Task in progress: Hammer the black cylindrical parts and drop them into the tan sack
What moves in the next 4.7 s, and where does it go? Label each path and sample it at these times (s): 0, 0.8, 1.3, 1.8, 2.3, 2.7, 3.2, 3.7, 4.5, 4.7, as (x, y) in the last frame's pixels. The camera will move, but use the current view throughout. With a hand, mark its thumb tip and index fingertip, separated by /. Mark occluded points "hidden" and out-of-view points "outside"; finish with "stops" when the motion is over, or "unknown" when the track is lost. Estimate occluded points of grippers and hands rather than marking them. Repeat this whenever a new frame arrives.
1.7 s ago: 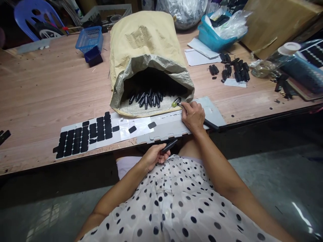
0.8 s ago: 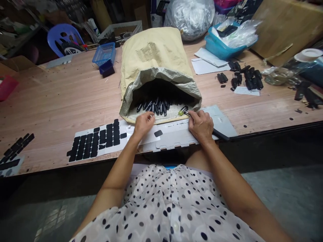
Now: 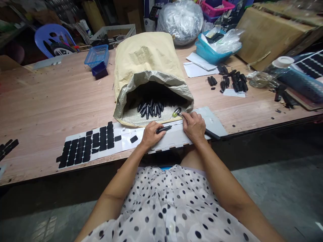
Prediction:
small hammer with black handle: (196, 124) (185, 140) (188, 141) (195, 125) (195, 124) (194, 124) (194, 124) (194, 125) (195, 126) (190, 133)
black cylindrical part: (164, 129) (163, 128) (164, 129) (165, 128) (167, 130) (169, 162) hidden hidden hidden hidden
black cylindrical part: hidden hidden hidden hidden hidden hidden hidden (146, 112) (162, 130) (162, 130)
left hand: (164, 132)/(164, 129) (165, 132)/(165, 131) (164, 132)/(165, 129) (163, 129)/(164, 129) (162, 128)/(165, 132) (166, 161)/(168, 162) (161, 131)/(162, 135) (146, 116)/(145, 115) (162, 132)/(162, 129) (162, 132)/(162, 130)
right hand: (184, 119)/(181, 114) (174, 135)/(165, 128) (179, 134)/(171, 127) (183, 118)/(179, 114) (183, 118)/(179, 114) (182, 119)/(179, 114) (182, 120)/(179, 114) (182, 119)/(179, 114) (184, 118)/(180, 113) (179, 125)/(173, 120)

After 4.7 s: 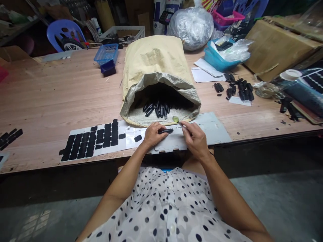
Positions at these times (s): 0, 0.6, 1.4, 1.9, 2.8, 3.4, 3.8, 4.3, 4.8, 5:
small hammer with black handle: (194, 136) (190, 143) (198, 127) stops
black cylindrical part: (166, 131) (165, 130) (165, 128) (164, 128) (160, 125) (173, 168) hidden hidden hidden hidden
black cylindrical part: hidden hidden hidden hidden hidden hidden hidden (147, 111) (167, 129) (168, 129)
left hand: (165, 133)/(166, 131) (166, 133)/(166, 131) (163, 127)/(163, 133) (160, 125)/(161, 133) (157, 122)/(158, 130) (173, 165)/(167, 172) (171, 156)/(170, 161) (148, 115)/(145, 116) (165, 131)/(165, 129) (165, 132)/(166, 129)
right hand: (183, 128)/(177, 122) (179, 136)/(171, 130) (188, 119)/(183, 116) (187, 120)/(184, 116) (186, 120)/(183, 116) (186, 120)/(183, 116) (185, 120)/(183, 116) (185, 120)/(182, 116) (185, 120)/(183, 115) (188, 120)/(184, 114)

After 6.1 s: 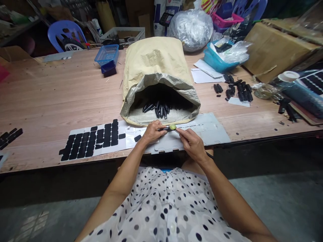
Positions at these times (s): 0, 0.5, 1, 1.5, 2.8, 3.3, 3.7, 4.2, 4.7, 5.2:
small hammer with black handle: (191, 142) (197, 127) stops
black cylindrical part: (167, 129) (167, 128) (168, 127) (168, 163) hidden hidden hidden hidden hidden hidden
black cylindrical part: hidden hidden hidden hidden (151, 108) (169, 130) (170, 130) (163, 124) (159, 134) (160, 134)
left hand: (166, 131)/(168, 128) (165, 128)/(166, 129) (163, 125)/(162, 132) (165, 163)/(166, 163) (151, 109)/(152, 109) (173, 132)/(168, 131) (171, 127)/(166, 128) (156, 115)/(161, 121) (155, 121)/(156, 126) (158, 122)/(160, 127)
right hand: (181, 134)/(174, 129) (187, 119)/(183, 116) (186, 119)/(182, 116) (185, 119)/(182, 115) (185, 120)/(181, 116) (174, 131)/(168, 126) (174, 130)/(168, 127) (179, 118)/(175, 113) (170, 139)/(167, 141) (220, 100)/(218, 100)

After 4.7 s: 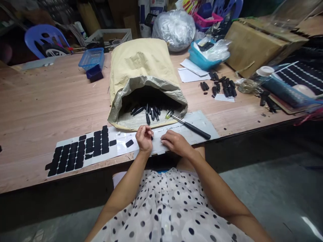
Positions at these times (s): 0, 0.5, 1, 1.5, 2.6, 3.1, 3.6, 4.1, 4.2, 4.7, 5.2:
small hammer with black handle: (188, 125) (188, 125) (187, 124) (188, 126) (181, 148) (187, 134) (188, 129) stops
black cylindrical part: hidden hidden (140, 110) (161, 133) (161, 132) (162, 132) (156, 129) (165, 139) (174, 161) hidden hidden
left hand: (146, 124)/(148, 129) (149, 125)/(152, 130) (140, 113)/(139, 112) (161, 135)/(162, 134) (162, 133)/(163, 132) (162, 134)/(162, 132) (154, 127)/(158, 134) (166, 142)/(164, 144) (175, 164)/(173, 162) (171, 172)/(171, 170) (149, 124)/(147, 125)
right hand: (163, 140)/(161, 142) (208, 98)/(206, 97) (182, 124)/(183, 123) (183, 124)/(184, 126) (178, 144)/(170, 136) (185, 130)/(179, 124) (184, 129)/(181, 121) stops

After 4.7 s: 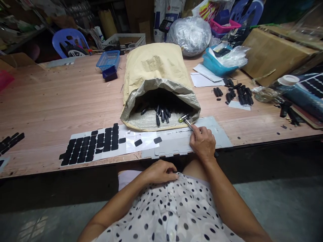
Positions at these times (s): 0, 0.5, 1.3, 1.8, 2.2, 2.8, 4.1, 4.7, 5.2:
small hammer with black handle: (197, 135) (197, 134) (197, 133) (193, 143) (192, 148) (195, 148) (201, 133) stops
black cylindrical part: (158, 120) (157, 122) (170, 133) (171, 133) (170, 133) (171, 133) (171, 132) (176, 163) (164, 163)
left hand: (177, 176)/(176, 174) (157, 125)/(155, 127) (169, 136)/(167, 134) (169, 136)/(170, 133) (171, 135)/(171, 134) (170, 136)/(170, 133) (168, 135)/(169, 134) (170, 162)/(174, 162) (165, 164)/(165, 162)
right hand: (193, 134)/(191, 125) (193, 134)/(190, 126) (192, 133)/(189, 125) (188, 138)/(182, 128) (185, 141)/(179, 135) (188, 141)/(182, 134) (192, 129)/(189, 123) (192, 127)/(190, 122) (164, 165)/(163, 163)

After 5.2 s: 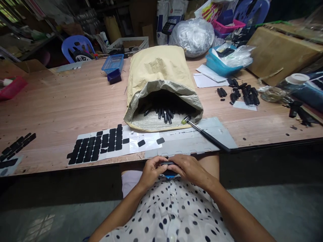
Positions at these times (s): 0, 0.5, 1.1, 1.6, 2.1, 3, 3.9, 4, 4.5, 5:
small hammer with black handle: (205, 134) (205, 134) (205, 134) (205, 134) (204, 133) (196, 142) (196, 145) (199, 141) (199, 134) (199, 135)
black cylindrical part: (167, 163) (169, 170) hidden hidden hidden hidden hidden hidden hidden hidden
black cylindrical part: hidden hidden hidden (149, 114) (165, 132) (169, 133) stops
left hand: (168, 165)/(168, 163) (167, 166)/(167, 169) (162, 141)/(161, 141) (147, 117)/(147, 115) (163, 135)/(164, 132) (168, 135)/(169, 133) (168, 135)/(169, 133) (168, 136)/(169, 133) (162, 130)/(163, 139) (161, 129)/(162, 140)
right hand: (166, 166)/(166, 164) (168, 169)/(169, 174) (171, 167)/(172, 168) (171, 171)/(169, 172) (199, 130)/(198, 128) (190, 139)/(187, 134) (191, 144)/(183, 135) (194, 138)/(186, 130) (192, 131)/(188, 126) (192, 130)/(189, 126)

